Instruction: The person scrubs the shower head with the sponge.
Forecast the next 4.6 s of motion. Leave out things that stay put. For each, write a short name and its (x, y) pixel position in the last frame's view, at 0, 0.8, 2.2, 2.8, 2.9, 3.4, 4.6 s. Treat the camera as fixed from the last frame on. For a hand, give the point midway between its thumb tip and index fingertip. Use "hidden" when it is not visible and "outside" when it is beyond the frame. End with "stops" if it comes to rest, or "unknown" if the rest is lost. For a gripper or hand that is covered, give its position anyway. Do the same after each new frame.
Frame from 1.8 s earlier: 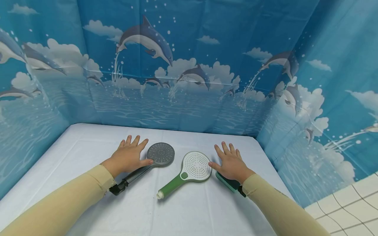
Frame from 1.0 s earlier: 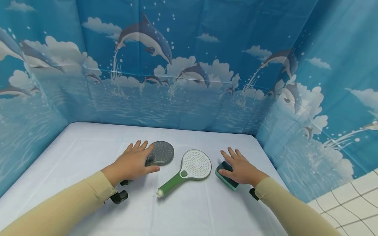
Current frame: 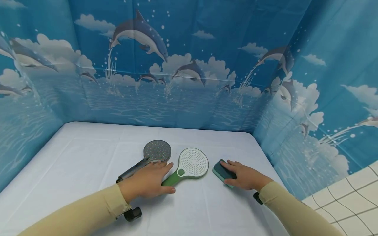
green and white shower head: (183, 171) (183, 171) (185, 166) (187, 161) (187, 161) (187, 162) (189, 164)
dark green sponge: (224, 172) (225, 172) (212, 157) (188, 164) (188, 164) (187, 165) (192, 156)
right hand: (228, 172) (228, 173) (216, 157) (192, 164) (193, 163) (192, 163) (198, 153)

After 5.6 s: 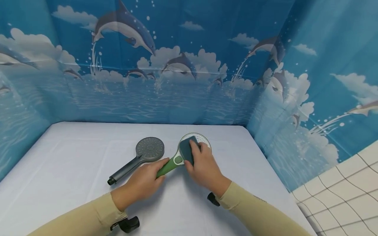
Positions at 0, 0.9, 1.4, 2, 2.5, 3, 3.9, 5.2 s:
green and white shower head: (181, 158) (178, 158) (179, 158) (180, 159) (181, 159) (181, 156) (178, 151) (182, 152)
dark green sponge: (190, 151) (198, 144) (191, 149) (194, 143) (187, 151) (186, 153) (204, 138) (197, 138)
right hand: (196, 149) (201, 145) (196, 147) (199, 143) (195, 149) (195, 149) (205, 138) (199, 139)

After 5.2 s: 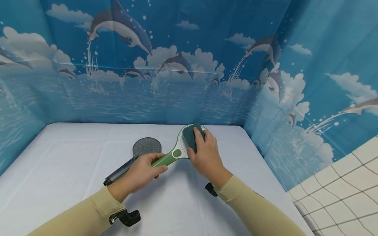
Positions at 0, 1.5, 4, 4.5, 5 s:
dark green sponge: (194, 138) (177, 147) (206, 132) (200, 131) (175, 145)
right hand: (196, 139) (183, 146) (208, 131) (202, 132) (184, 144)

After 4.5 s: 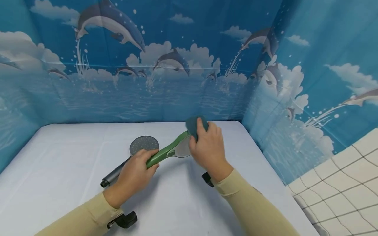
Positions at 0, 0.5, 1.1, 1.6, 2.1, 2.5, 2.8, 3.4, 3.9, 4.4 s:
green and white shower head: (174, 149) (177, 149) (177, 146) (176, 148) (174, 148) (170, 147) (171, 144) (178, 142) stops
dark green sponge: (197, 129) (173, 144) (181, 138) (188, 133) (196, 130) (201, 127) (203, 127) (178, 137) (179, 136) (175, 140)
right hand: (199, 129) (181, 143) unknown

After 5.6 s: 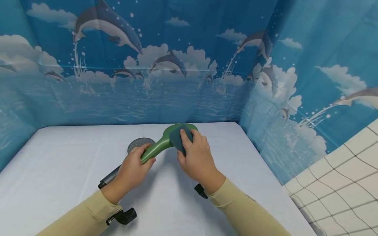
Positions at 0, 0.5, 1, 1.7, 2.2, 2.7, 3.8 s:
green and white shower head: (168, 141) (169, 143) (169, 145) (165, 147) (167, 147) (171, 150) (173, 154)
dark green sponge: (182, 140) (180, 143) (180, 144) (192, 137) (179, 143) (168, 148) (173, 146)
left hand: (159, 151) (160, 155) (159, 157) (154, 158) (155, 159) (158, 160) (160, 164)
right hand: (187, 139) (185, 142) (187, 143) (195, 138) (185, 144) (180, 146) (180, 145)

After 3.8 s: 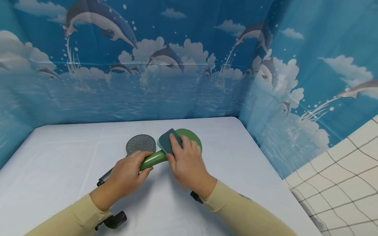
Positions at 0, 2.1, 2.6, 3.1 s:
dark green sponge: (171, 143) (185, 133) (189, 134) (189, 133)
right hand: (178, 142) (187, 134) stops

